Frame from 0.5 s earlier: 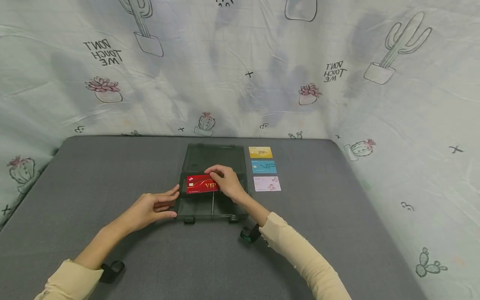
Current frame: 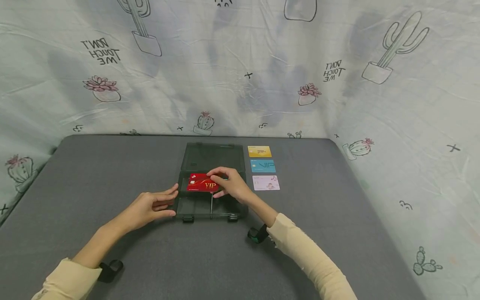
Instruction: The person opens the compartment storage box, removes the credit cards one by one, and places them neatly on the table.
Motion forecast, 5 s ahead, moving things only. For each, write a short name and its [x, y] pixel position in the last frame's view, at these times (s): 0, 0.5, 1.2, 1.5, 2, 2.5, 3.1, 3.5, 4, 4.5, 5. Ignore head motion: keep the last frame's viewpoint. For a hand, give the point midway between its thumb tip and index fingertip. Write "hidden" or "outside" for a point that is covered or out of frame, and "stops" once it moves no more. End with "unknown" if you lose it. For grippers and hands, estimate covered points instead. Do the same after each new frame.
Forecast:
red VIP card: [203, 182] [205, 184] [206, 190] [206, 190] [208, 188] [210, 185] [215, 185] [220, 186] [227, 188] [233, 187] [241, 190]
right hand: [205, 178] [208, 188] [207, 191] [206, 190] [207, 188] [210, 184] [216, 183] [221, 184] [227, 187] [234, 188] [240, 190]

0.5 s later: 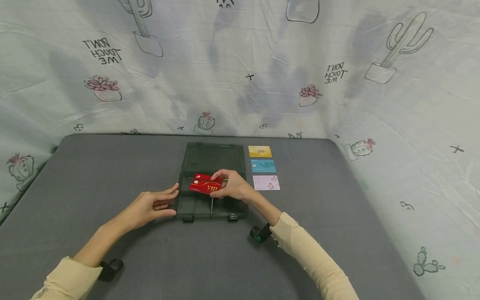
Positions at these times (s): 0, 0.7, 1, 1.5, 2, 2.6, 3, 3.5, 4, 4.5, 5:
red VIP card: [205, 184] [206, 191] [207, 190] [208, 189] [210, 185] [216, 186] [220, 187] [227, 189] [234, 188] [241, 191] [247, 194]
right hand: [208, 189] [208, 191] [207, 191] [207, 189] [210, 185] [217, 184] [221, 185] [228, 187] [234, 188] [240, 191] [248, 194]

